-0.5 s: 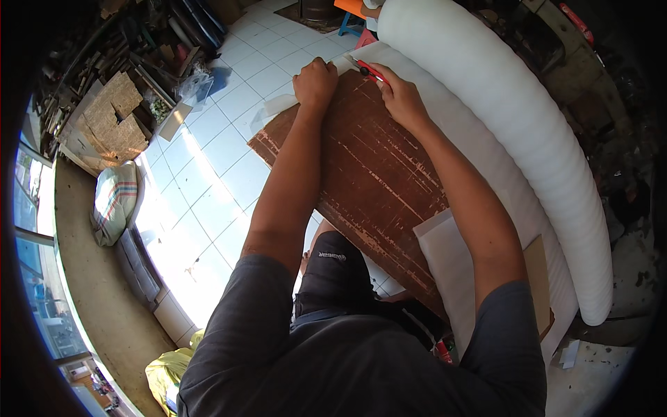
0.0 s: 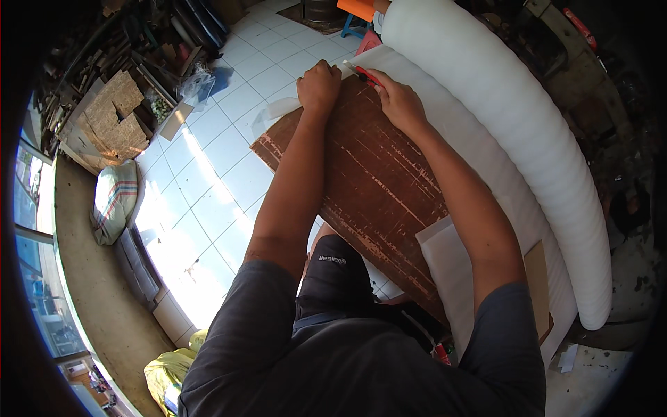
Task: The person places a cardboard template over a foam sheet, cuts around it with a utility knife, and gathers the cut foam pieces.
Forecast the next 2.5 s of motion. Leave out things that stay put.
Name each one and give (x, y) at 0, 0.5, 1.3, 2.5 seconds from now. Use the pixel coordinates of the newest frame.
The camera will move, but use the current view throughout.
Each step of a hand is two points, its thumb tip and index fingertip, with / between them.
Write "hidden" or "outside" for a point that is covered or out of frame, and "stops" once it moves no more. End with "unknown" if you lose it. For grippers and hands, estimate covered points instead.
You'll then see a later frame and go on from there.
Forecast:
red utility knife: (366, 75) (363, 75) (377, 86) (429, 94)
white foam offcut: (274, 112) (274, 111) (276, 111) (287, 93)
left hand: (335, 67)/(327, 71) (333, 69)/(326, 71) (329, 71)/(321, 73) (306, 55)/(301, 60)
right hand: (378, 87)/(371, 70) (375, 84)/(365, 71) (392, 93)/(382, 80) (432, 104)/(429, 111)

